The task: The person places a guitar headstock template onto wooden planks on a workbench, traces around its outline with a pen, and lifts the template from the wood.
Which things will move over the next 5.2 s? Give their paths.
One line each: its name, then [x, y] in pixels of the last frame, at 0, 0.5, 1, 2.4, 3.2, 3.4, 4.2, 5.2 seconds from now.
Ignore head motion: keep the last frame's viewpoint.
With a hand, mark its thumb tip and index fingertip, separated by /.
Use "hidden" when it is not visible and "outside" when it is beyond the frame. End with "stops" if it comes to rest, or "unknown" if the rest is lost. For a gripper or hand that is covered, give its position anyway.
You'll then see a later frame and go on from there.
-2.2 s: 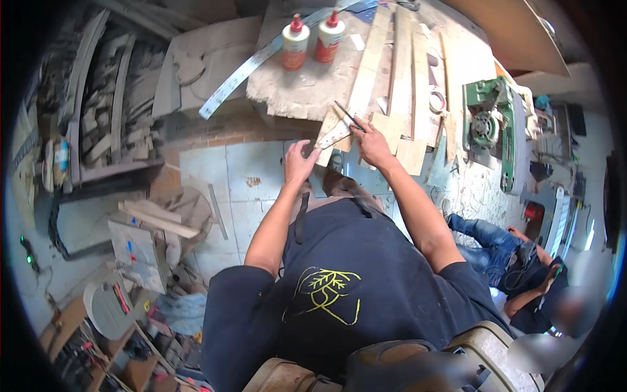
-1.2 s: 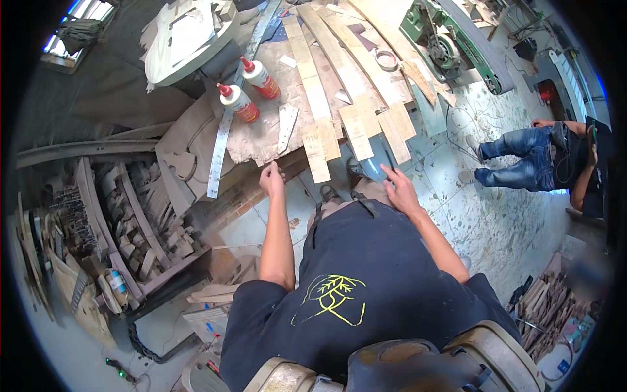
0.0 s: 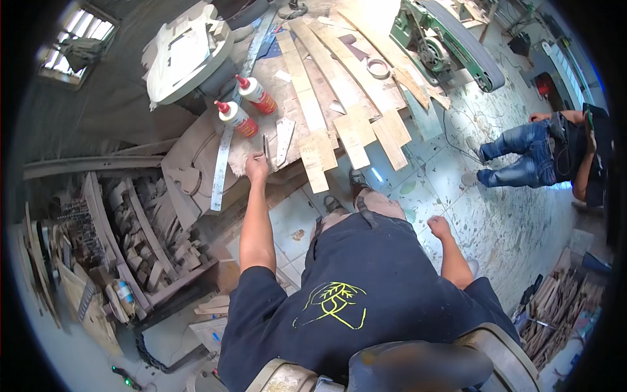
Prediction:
left hand: [262, 155]/[260, 154] [257, 167]/[250, 166] [303, 247]/[296, 248] [343, 232]/[335, 232] [354, 233]/[345, 235] [355, 233]/[346, 234] [354, 229]/[344, 230] [358, 233]/[347, 235]
right hand: [428, 220]/[429, 221] [412, 222]/[411, 224] [406, 149]/[414, 143] [395, 134]/[402, 128] stops

